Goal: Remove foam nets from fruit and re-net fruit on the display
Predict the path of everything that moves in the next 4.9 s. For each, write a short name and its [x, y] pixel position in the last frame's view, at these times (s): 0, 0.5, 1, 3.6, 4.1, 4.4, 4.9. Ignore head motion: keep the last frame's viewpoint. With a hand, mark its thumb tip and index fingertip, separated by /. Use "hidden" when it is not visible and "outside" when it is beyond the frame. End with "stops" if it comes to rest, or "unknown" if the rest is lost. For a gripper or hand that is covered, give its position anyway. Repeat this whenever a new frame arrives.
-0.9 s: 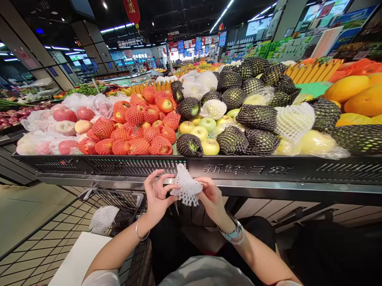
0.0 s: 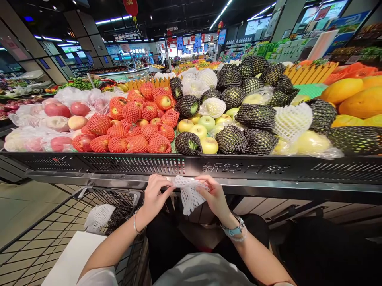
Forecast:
white foam net: [190, 193] [192, 193] [191, 196] [172, 194] [175, 197] [176, 203] [175, 194]
pale green apple: [199, 131] [199, 131] [199, 131] [220, 118] [194, 178] [190, 195] [182, 190]
left hand: [175, 187]/[173, 186] [184, 190]/[179, 183] [175, 187]/[171, 191] [181, 213]/[179, 184] [184, 217]/[185, 188] [191, 214]/[197, 187] [187, 201]/[182, 174]
right hand: [194, 187]/[194, 182] [197, 187]/[196, 184] [195, 186]/[196, 181] [214, 129]/[232, 101] [194, 191]/[199, 166] [192, 211]/[188, 180] [190, 197]/[192, 186]

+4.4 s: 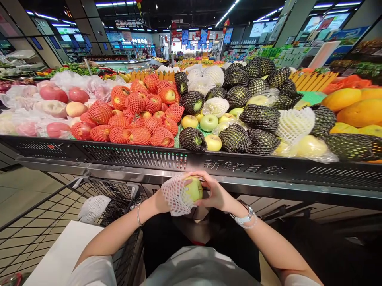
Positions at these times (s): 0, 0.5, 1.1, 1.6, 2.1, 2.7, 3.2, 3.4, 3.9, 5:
white foam net: [177, 196] [176, 187] [179, 186] [179, 192] [193, 187] [189, 185] [183, 189] [186, 181] [192, 194] [218, 113]
pale green apple: [192, 189] [184, 184] [182, 183] [182, 190] [198, 184] [189, 183] [183, 187] [186, 181] [191, 195] [218, 113]
left hand: [191, 208]/[199, 182] [187, 195]/[184, 169] [185, 195]/[181, 171] [181, 176]/[183, 178] [189, 200]/[196, 190] [191, 202]/[184, 171] [189, 206]/[178, 173] [187, 193]/[183, 171] [193, 202]/[193, 181] [192, 208]/[202, 202]
right hand: [193, 204]/[190, 175] [192, 191]/[194, 181] [198, 196]/[198, 194] [202, 187]/[200, 182] [203, 188]/[202, 174] [190, 191]/[196, 175] [195, 197]/[193, 176] [207, 181]/[198, 162] [195, 178]/[186, 178] [214, 129]/[220, 104]

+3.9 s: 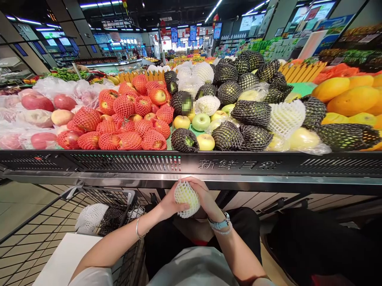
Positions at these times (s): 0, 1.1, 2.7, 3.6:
white foam net: [187, 198] [208, 112] [195, 123] [195, 123]
pale green apple: [187, 198] [208, 112] [195, 123] [195, 123]
white foam net: hidden hidden [98, 209] [177, 202]
left hand: [189, 205]/[189, 183] [187, 212]/[198, 205] [102, 195]/[99, 195] [166, 198]/[179, 195]
right hand: [189, 180]/[180, 181] [205, 129]/[209, 103] [224, 185]/[217, 181] [185, 199]/[188, 187]

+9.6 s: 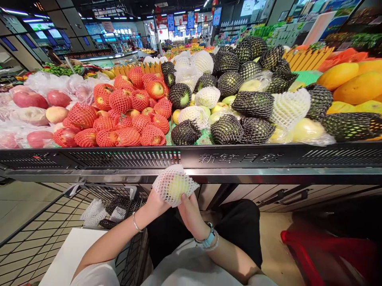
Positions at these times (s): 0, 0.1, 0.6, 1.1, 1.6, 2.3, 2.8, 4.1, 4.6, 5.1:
white foam net: [175, 185] [181, 181] [179, 193] [178, 197] [177, 189] [229, 128] [201, 128] [205, 127] [208, 130] [208, 130]
yellow-green apple: [177, 187] [184, 183] [179, 196] [178, 195] [178, 189] [231, 129] [201, 130] [205, 130] [207, 133] [207, 133]
left hand: [179, 195]/[176, 176] [178, 194]/[179, 179] [176, 225]/[176, 173] [186, 211]/[183, 186] [185, 202]/[178, 175] [180, 192]/[174, 169] [176, 194]/[182, 189] unknown
right hand: [182, 194]/[180, 177] [188, 185]/[188, 172] [174, 216]/[179, 177] [181, 189]/[170, 184] [171, 200]/[174, 173] [224, 139]/[229, 121] [197, 132]/[198, 119] [212, 137]/[210, 120] [207, 145]/[211, 120] [233, 147]/[233, 136]

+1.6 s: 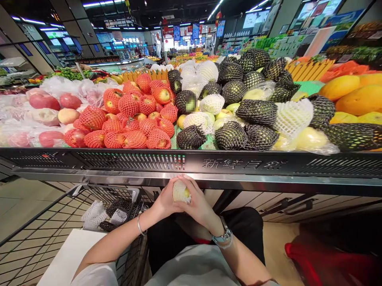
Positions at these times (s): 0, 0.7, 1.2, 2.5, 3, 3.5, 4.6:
white foam net: [181, 191] [235, 134] [206, 133] [211, 132] [213, 135] stops
yellow-green apple: [182, 191] [237, 135] [207, 135] [211, 135] [212, 138] stops
white foam net: hidden hidden hidden hidden hidden [98, 195] [176, 194]
left hand: [188, 205]/[181, 178] [183, 196]/[178, 172] [179, 197]/[185, 192] unknown
right hand: [175, 202]/[178, 176] [229, 144]/[235, 127] [202, 136]/[203, 124] [217, 141]/[215, 126] [212, 149]/[216, 126] [238, 153]/[237, 142] [191, 200]/[191, 193]

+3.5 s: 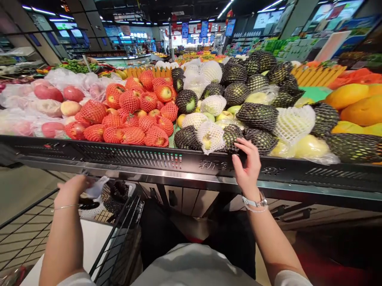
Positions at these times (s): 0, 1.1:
white foam net: [95, 187] [169, 192]
left hand: [94, 178]/[92, 182] [158, 191]/[157, 195]
right hand: [234, 156]/[234, 145] [183, 199]/[183, 192]

